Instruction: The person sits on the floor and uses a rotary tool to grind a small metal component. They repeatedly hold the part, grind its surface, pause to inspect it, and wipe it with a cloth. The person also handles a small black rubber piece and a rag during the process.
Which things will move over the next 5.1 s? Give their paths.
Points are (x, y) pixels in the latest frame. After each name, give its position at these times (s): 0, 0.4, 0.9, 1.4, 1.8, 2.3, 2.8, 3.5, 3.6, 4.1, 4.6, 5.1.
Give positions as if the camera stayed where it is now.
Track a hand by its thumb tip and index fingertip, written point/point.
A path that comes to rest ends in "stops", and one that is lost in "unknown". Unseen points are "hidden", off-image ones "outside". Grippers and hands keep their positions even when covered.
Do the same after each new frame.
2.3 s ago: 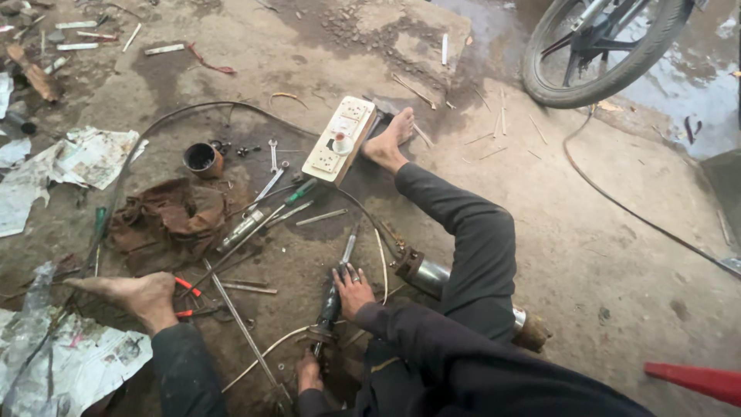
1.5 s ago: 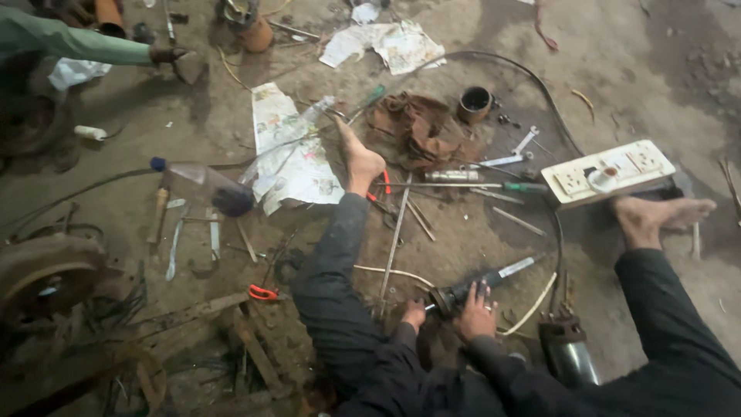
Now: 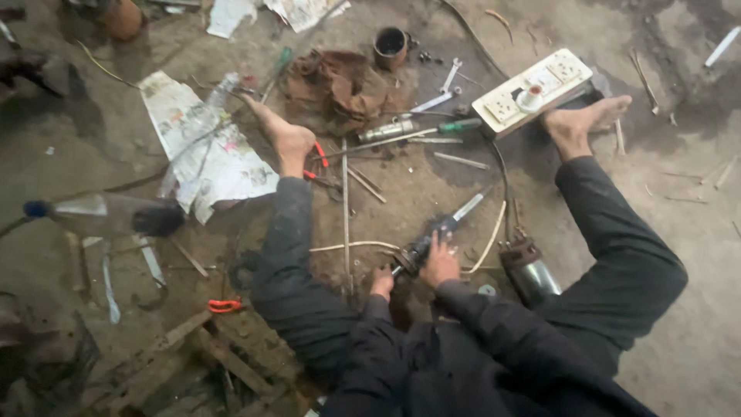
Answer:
right hand: (419, 263)/(437, 218) (422, 265)/(433, 220) (438, 224)/(433, 214) (411, 240)/(419, 226) (405, 245)/(403, 232) (404, 241)/(405, 232) (434, 203)/(437, 195) (427, 244)/(432, 205) (426, 243)/(428, 206) (426, 255)/(430, 212) (427, 243)/(418, 211) (422, 263)/(404, 235)

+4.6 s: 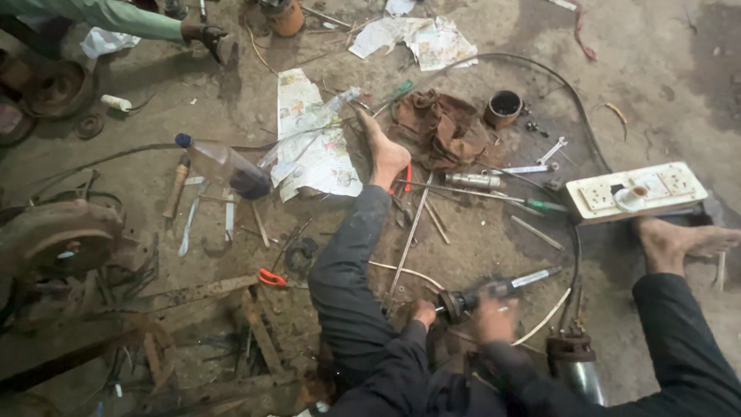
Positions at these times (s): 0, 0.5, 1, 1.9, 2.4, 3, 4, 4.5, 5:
metal rotor shaft with dark cylindrical body: (487, 293) (486, 295) (486, 298) (486, 302) (487, 300) (488, 299) (482, 304) (477, 305) (484, 300)
left hand: (436, 291)/(431, 296) (438, 289)/(432, 292) (436, 295)/(430, 296) (439, 312)/(435, 313) (443, 305)/(442, 311) (437, 311)/(429, 293) (388, 133)/(330, 90) (385, 131)/(329, 82) (389, 132)/(333, 88)
right hand: (482, 300)/(485, 267) (470, 317)/(462, 284) (470, 322)/(477, 277) (474, 332)/(491, 283) (478, 340)/(475, 291) (466, 343)/(464, 291) (465, 331)/(463, 283) (468, 320)/(480, 278) (457, 333)/(457, 279)

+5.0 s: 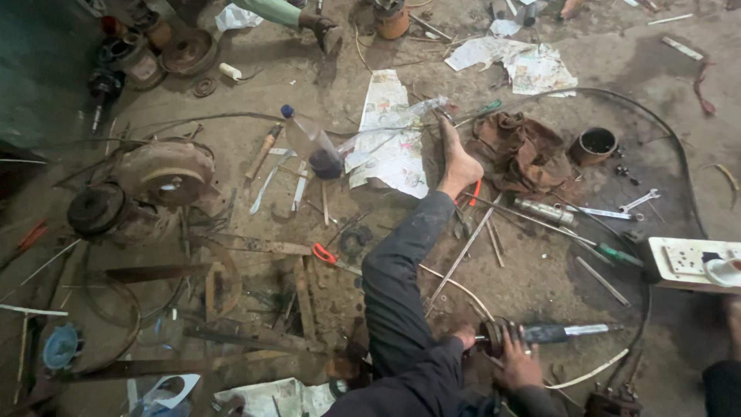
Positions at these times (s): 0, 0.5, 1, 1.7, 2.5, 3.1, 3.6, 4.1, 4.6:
left hand: (481, 146)/(439, 95) (493, 211)/(470, 174) (482, 322)/(480, 334) (479, 327)/(479, 345) (474, 306)/(476, 313) (480, 320)/(472, 328) (482, 313)/(471, 324) (497, 305)/(486, 305) (488, 150)/(443, 96)
right hand: (495, 361)/(509, 307) (518, 360)/(540, 319) (506, 392)/(531, 343) (516, 381)/(532, 336) (526, 368)/(549, 320) (510, 377)/(541, 331) (512, 369)/(540, 325) (522, 335)/(545, 333) (516, 341)/(552, 304)

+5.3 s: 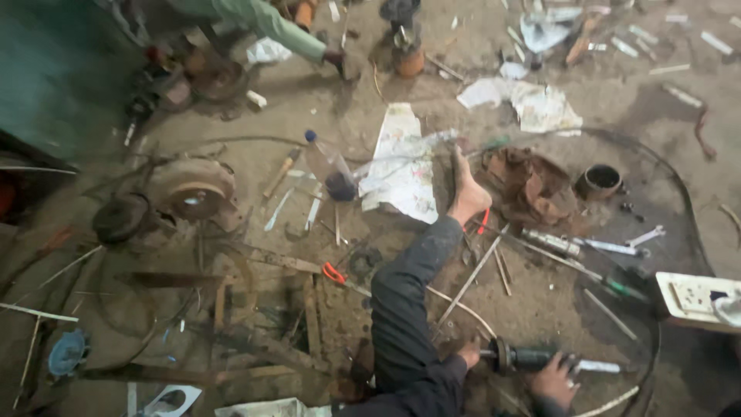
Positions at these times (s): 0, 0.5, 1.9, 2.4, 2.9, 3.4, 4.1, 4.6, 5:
metal rotor shaft with dark cylindrical body: (540, 360) (552, 374) (539, 366) (542, 366) stops
left hand: (496, 172)/(454, 116) (498, 340)/(468, 314) (497, 352)/(489, 355) (494, 332)/(488, 327) (484, 333)/(482, 350) (484, 332)/(477, 346) (480, 335)/(475, 351) (482, 334)/(472, 346) (485, 331)/(480, 340)
right hand: (511, 357)/(563, 329) (518, 384)/(536, 341) (523, 391)/(554, 342) (513, 398)/(544, 346) (522, 395)/(538, 345) (549, 365)/(553, 342) (530, 347)/(536, 344) (556, 353)/(564, 343) (549, 362)/(564, 338)

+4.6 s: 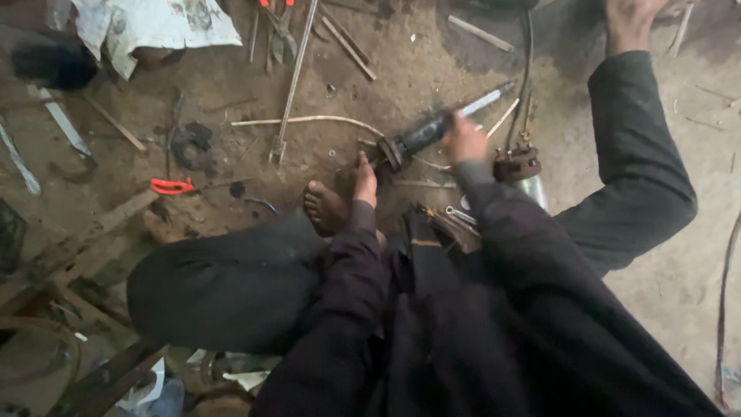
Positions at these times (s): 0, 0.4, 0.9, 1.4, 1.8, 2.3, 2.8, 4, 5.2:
left hand: (358, 138)/(357, 151) (358, 135)/(361, 141) (361, 145)/(358, 156) (360, 138)/(375, 146) (362, 138)/(360, 141) (367, 134)/(365, 126) (346, 124)/(346, 120) (363, 135)/(361, 141) (362, 138)/(362, 141)
right hand: (432, 120)/(437, 103) (428, 137)/(434, 100) (417, 140)/(405, 119) (439, 132)/(437, 104) (434, 134)/(431, 113) (449, 118)/(450, 98) (435, 116)/(439, 101) (443, 133)/(442, 115) (409, 152)/(392, 136)

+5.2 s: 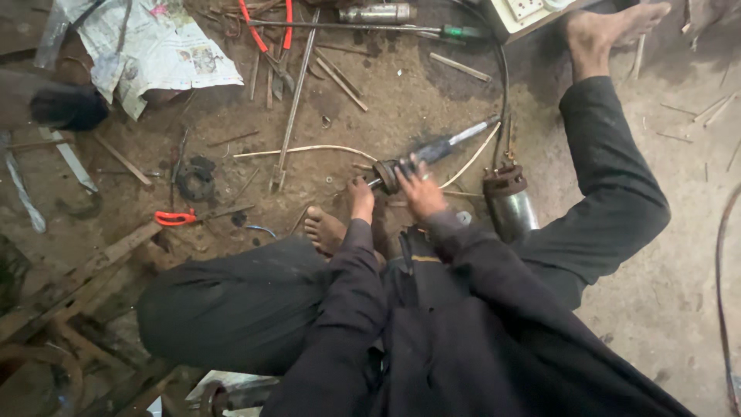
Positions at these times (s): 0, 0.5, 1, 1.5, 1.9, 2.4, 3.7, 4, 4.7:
metal rotor shaft with dark cylindrical body: (421, 159) (421, 158) (425, 156) (374, 156) (372, 156) (377, 152) (377, 179) (393, 181) (395, 190)
small black rubber piece: hidden hidden (504, 134) (465, 134) (459, 140) (434, 180) (445, 176) (435, 179) (412, 180)
left hand: (357, 163)/(357, 167) (356, 164)/(355, 171) (362, 165)/(363, 175) (313, 154)/(300, 169) (301, 143)/(274, 153) (451, 134)/(439, 111) (369, 166)/(370, 179) (406, 174)/(397, 175) (405, 209)/(385, 171)
right hand: (402, 172)/(385, 157) (440, 157)/(439, 130) (498, 124)/(503, 114) (458, 125)/(464, 115) (457, 123)/(464, 125) (436, 154)/(432, 164) (446, 177)/(441, 167) (433, 177)/(427, 169) (406, 197)/(406, 177)

